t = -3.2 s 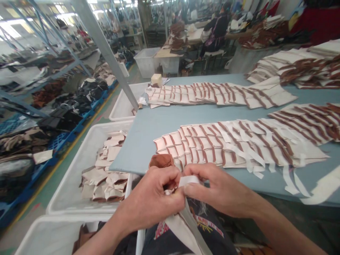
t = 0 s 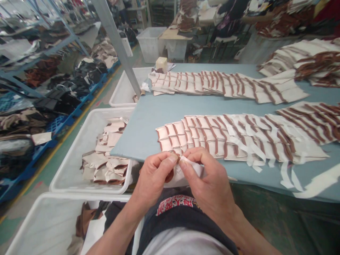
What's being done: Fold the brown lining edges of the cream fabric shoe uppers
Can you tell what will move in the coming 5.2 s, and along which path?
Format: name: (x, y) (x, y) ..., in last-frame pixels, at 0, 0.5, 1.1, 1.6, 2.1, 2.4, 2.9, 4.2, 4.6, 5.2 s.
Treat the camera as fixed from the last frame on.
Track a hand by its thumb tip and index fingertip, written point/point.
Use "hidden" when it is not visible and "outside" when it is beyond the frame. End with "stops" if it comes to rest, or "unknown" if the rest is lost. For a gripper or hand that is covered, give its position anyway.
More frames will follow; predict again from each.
cream shoe upper with brown lining: (178, 177) (172, 169) (174, 177) (172, 176) (177, 178) (179, 177) (175, 174) (184, 179) (185, 178) (183, 177)
white ribbon strip: (191, 166) (190, 164) (188, 168) (179, 173) (180, 177) (182, 176) (180, 175) (188, 181) (187, 184) (187, 182)
left hand: (175, 157)/(174, 173) (183, 166)/(184, 165) (178, 166)/(183, 169) (174, 170)/(177, 176) (173, 174)/(176, 177) (176, 172)/(178, 176) (172, 170)/(176, 173) (176, 164)/(182, 164) (174, 163)/(183, 158) (173, 165)/(182, 167)
right hand: (185, 161)/(188, 168) (184, 158)/(185, 166) (181, 162)/(184, 169) (180, 166)/(182, 175) (186, 169)/(189, 179) (188, 169)/(192, 177) (183, 163)/(187, 172) (187, 159)/(195, 162) (187, 165)/(196, 168) (187, 162)/(193, 168)

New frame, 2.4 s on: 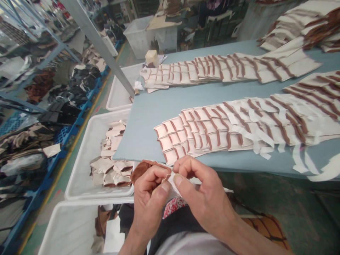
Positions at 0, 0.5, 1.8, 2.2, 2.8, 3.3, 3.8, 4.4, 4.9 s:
cream shoe upper with brown lining: (171, 186) (167, 183) (174, 190) (174, 189) (172, 188) (168, 182) (162, 180) (163, 198) (171, 209)
white ribbon strip: (174, 184) (173, 183) (179, 191) (177, 197) (176, 194) (167, 193) (169, 186) (174, 203) (176, 216)
left hand: (168, 180)/(171, 184) (164, 177)/(169, 180) (165, 173)/(171, 173) (162, 173)/(170, 168) (161, 175)/(171, 178) (158, 173)/(171, 166) (153, 169)/(162, 162) (156, 182)/(160, 185) (172, 181)/(161, 194)
right hand: (180, 176)/(185, 185) (174, 170)/(180, 178) (177, 167)/(186, 168) (177, 173)/(187, 176) (176, 171)/(183, 177) (172, 172)/(173, 176) (175, 163)/(171, 170) (183, 176)/(177, 185) (182, 183)/(181, 191)

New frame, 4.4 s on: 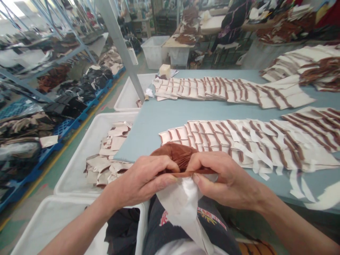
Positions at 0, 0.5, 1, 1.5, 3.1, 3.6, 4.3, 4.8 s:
cream shoe upper with brown lining: (180, 193) (185, 205) (195, 205) (199, 210) (132, 173) (79, 111) hidden hidden
white ribbon strip: (190, 198) (189, 211) (186, 216) (192, 226) (133, 177) (61, 131) hidden hidden
cream shoe upper with brown lining: (168, 151) (168, 151) (168, 151) (168, 151) (168, 151) (168, 151) (170, 148) (149, 143)
left hand: (177, 176)/(176, 182) (187, 180)/(176, 191) (190, 179)/(169, 193) (184, 192)/(169, 204) (140, 151)/(124, 172) (54, 87)/(54, 107) (171, 151)/(170, 151) (141, 133)/(142, 134)
right hand: (198, 176)/(192, 183) (196, 183)/(194, 190) (201, 189)/(200, 196) (201, 191)/(202, 193) unknown

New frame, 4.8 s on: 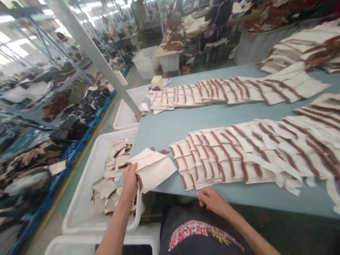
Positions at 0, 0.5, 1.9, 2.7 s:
cream shoe upper with brown lining: (150, 169) (156, 192) outside outside
left hand: (140, 159)/(141, 159) (147, 180)/(152, 192) outside (213, 247)/outside
right hand: (196, 191)/(199, 198) (183, 197)/(176, 195) (211, 253)/outside (223, 241)/outside

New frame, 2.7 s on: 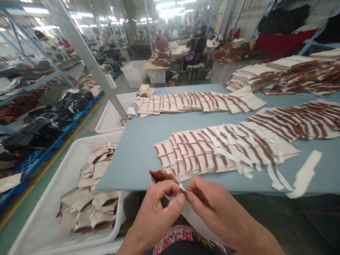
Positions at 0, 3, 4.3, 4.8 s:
cream shoe upper with brown lining: (183, 202) hidden (162, 188) (169, 187)
white ribbon strip: hidden (224, 150) (175, 184) (176, 181)
right hand: (189, 193)/(193, 204) (223, 143)/(227, 153) (181, 178)/(185, 191) (180, 176)/(184, 188)

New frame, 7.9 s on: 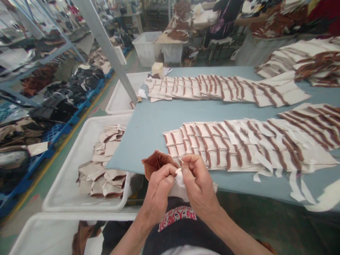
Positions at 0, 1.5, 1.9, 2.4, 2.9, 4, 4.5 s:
cream shoe upper with brown lining: (174, 181) (186, 233) (186, 246) outside outside (204, 252) outside
white ribbon strip: (180, 181) (198, 248) outside outside outside outside hidden
left hand: (176, 176)/(178, 186) (191, 201)/(189, 212) (179, 208)/(182, 220) (186, 243)/(201, 227) outside (180, 242)/outside (189, 235)/(195, 227)
right hand: (184, 165)/(181, 162) (227, 211)/(218, 182) (172, 230)/(196, 212) (209, 218)/(203, 225) (210, 254)/outside (227, 242)/(232, 226) unknown

